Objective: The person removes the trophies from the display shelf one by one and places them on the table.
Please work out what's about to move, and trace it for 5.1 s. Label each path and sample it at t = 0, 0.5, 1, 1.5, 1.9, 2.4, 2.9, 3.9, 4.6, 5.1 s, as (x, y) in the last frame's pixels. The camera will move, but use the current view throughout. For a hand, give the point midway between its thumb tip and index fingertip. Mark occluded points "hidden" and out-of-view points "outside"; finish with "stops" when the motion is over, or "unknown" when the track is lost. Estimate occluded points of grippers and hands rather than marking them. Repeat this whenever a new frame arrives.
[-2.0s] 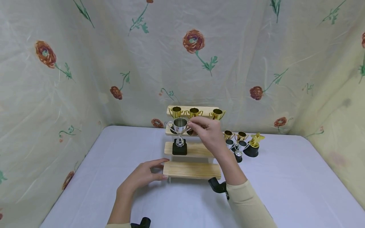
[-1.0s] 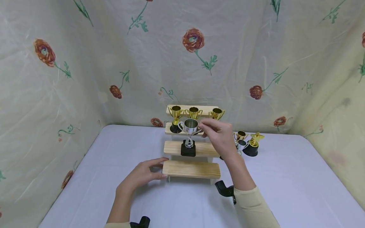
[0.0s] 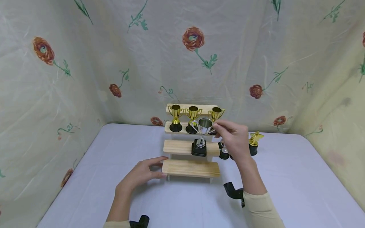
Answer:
large silver trophy with square base: (202, 137) (209, 138) (218, 138) (222, 137) (227, 138) (234, 139) (244, 140) (257, 144) (258, 147) (256, 146)
right hand: (218, 124) (225, 127) (233, 127) (237, 126) (241, 127) (249, 127) (259, 129) (270, 132) (271, 134) (270, 135)

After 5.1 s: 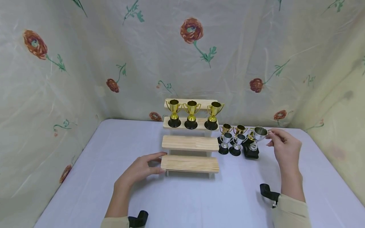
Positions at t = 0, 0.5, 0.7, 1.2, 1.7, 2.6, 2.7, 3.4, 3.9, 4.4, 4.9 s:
right hand: (270, 130) (268, 131) (268, 131) (269, 133) (269, 132) (269, 128) (267, 128) (250, 127) (238, 125) (231, 117) (228, 107)

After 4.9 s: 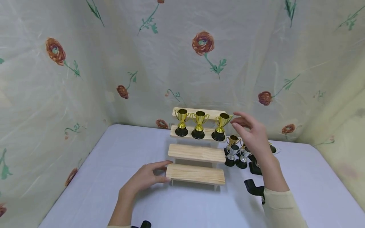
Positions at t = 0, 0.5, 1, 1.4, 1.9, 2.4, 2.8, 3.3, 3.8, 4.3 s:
small gold cup trophy: (221, 127) (221, 127) (226, 131) (235, 138) (243, 148) (237, 159) (234, 163) stops
right hand: (236, 118) (233, 118) (240, 122) (248, 128) (255, 139) (248, 149) (245, 154) stops

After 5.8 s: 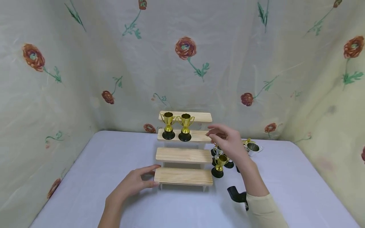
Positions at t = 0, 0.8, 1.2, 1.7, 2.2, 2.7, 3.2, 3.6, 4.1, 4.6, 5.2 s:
small gold cup trophy: (185, 127) (185, 127) (186, 127) (189, 130) (197, 134) (205, 137) (220, 143) (229, 147) (233, 151) (235, 153) (237, 159)
right hand: (214, 130) (202, 119) (198, 119) (201, 120) (208, 125) (217, 128) (231, 134) (241, 138) (243, 141) (246, 143) (247, 149)

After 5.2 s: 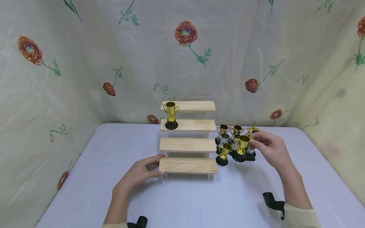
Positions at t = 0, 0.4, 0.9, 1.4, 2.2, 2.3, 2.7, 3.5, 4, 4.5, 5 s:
small gold cup trophy: (242, 148) (241, 151) (239, 153) (238, 155) (239, 156) (239, 156) (239, 156) (235, 159) stops
right hand: (252, 138) (252, 143) (249, 144) (249, 146) (248, 147) (248, 147) (248, 147) (248, 145) (247, 143) (245, 140) (238, 134)

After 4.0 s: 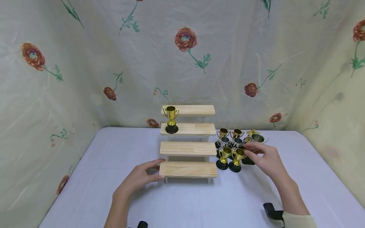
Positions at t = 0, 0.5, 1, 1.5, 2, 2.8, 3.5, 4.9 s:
right hand: (247, 146) (245, 143) (238, 138) (226, 135) (218, 132) (203, 130) (198, 121) (186, 113)

